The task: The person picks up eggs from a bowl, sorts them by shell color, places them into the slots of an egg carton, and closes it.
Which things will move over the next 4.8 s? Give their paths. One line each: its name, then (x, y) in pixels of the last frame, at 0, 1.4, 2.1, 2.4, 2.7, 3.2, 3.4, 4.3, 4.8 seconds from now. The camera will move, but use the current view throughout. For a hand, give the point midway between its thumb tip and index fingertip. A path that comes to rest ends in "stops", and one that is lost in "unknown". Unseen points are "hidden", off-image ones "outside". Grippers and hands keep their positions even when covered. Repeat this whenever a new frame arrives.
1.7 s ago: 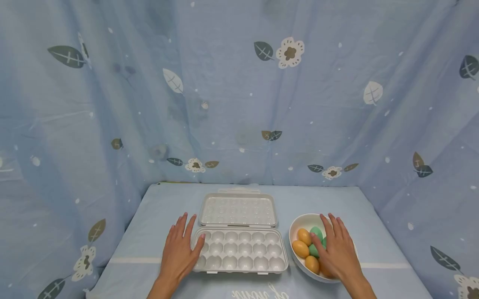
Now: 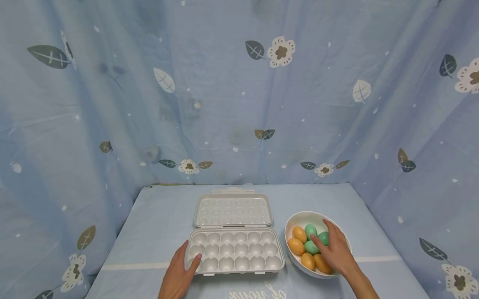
green egg: (324, 238) (324, 238) (324, 238) (324, 238) (318, 235) (318, 236) (318, 235) (318, 233) (316, 226)

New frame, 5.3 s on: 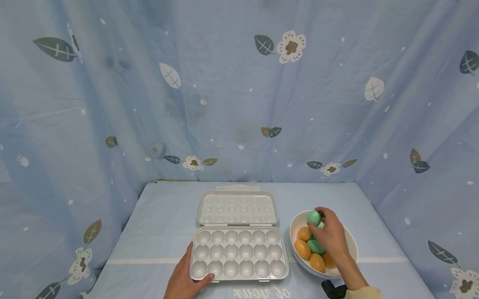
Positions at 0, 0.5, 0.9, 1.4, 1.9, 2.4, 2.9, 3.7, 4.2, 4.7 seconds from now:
green egg: (314, 218) (296, 214) (284, 214) (269, 213) (252, 216) (236, 220) (220, 224) (204, 235) stops
right hand: (311, 217) (294, 213) (280, 213) (265, 212) (247, 216) (232, 221) (215, 225) (198, 235) stops

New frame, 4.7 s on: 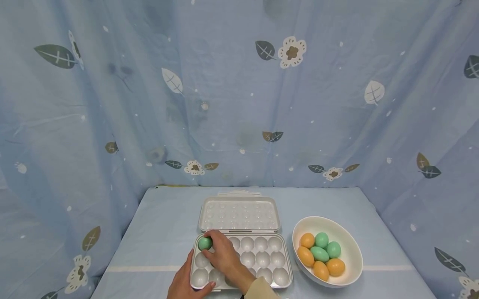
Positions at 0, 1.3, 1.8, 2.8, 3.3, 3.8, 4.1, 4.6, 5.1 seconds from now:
right hand: (201, 244) (229, 221) (250, 216) (289, 215) (303, 221) (312, 228) (313, 232) (313, 237) (312, 241)

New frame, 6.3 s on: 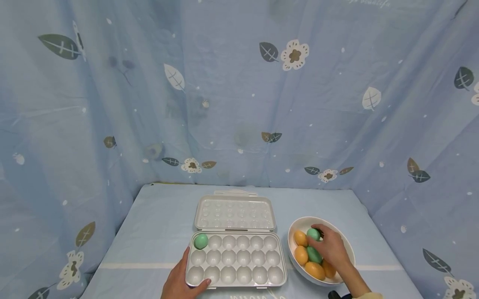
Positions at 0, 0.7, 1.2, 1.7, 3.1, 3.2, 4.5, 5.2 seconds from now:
green egg: (314, 235) (303, 222) (287, 219) (268, 223) (229, 236) (225, 237) (215, 241) (215, 241)
right hand: (308, 233) (299, 221) (282, 218) (263, 222) (222, 236) (219, 238) (220, 233) (243, 221)

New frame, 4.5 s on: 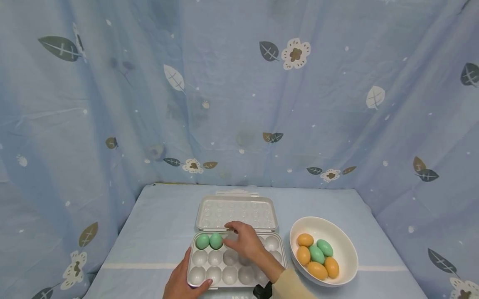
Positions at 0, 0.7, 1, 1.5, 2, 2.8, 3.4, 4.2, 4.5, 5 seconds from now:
green egg: (325, 248) (325, 248) (325, 248) (325, 248) (325, 248) (325, 248) (325, 248) (325, 246) (323, 245) (320, 236)
right hand: (222, 234) (245, 221) (253, 219) (269, 216) (286, 217) (310, 230) (319, 239) (320, 244) (319, 244) (314, 235)

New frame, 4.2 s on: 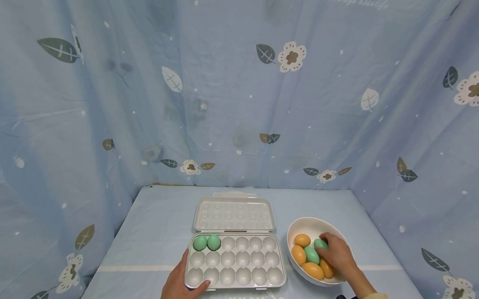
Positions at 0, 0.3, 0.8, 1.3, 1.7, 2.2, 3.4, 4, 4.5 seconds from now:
green egg: (321, 246) (320, 245) (317, 236) (305, 226) (296, 223) (283, 221) (244, 227) (230, 237) (227, 243)
right hand: (317, 244) (316, 244) (311, 235) (300, 225) (292, 222) (278, 220) (238, 227) (225, 237) (223, 240)

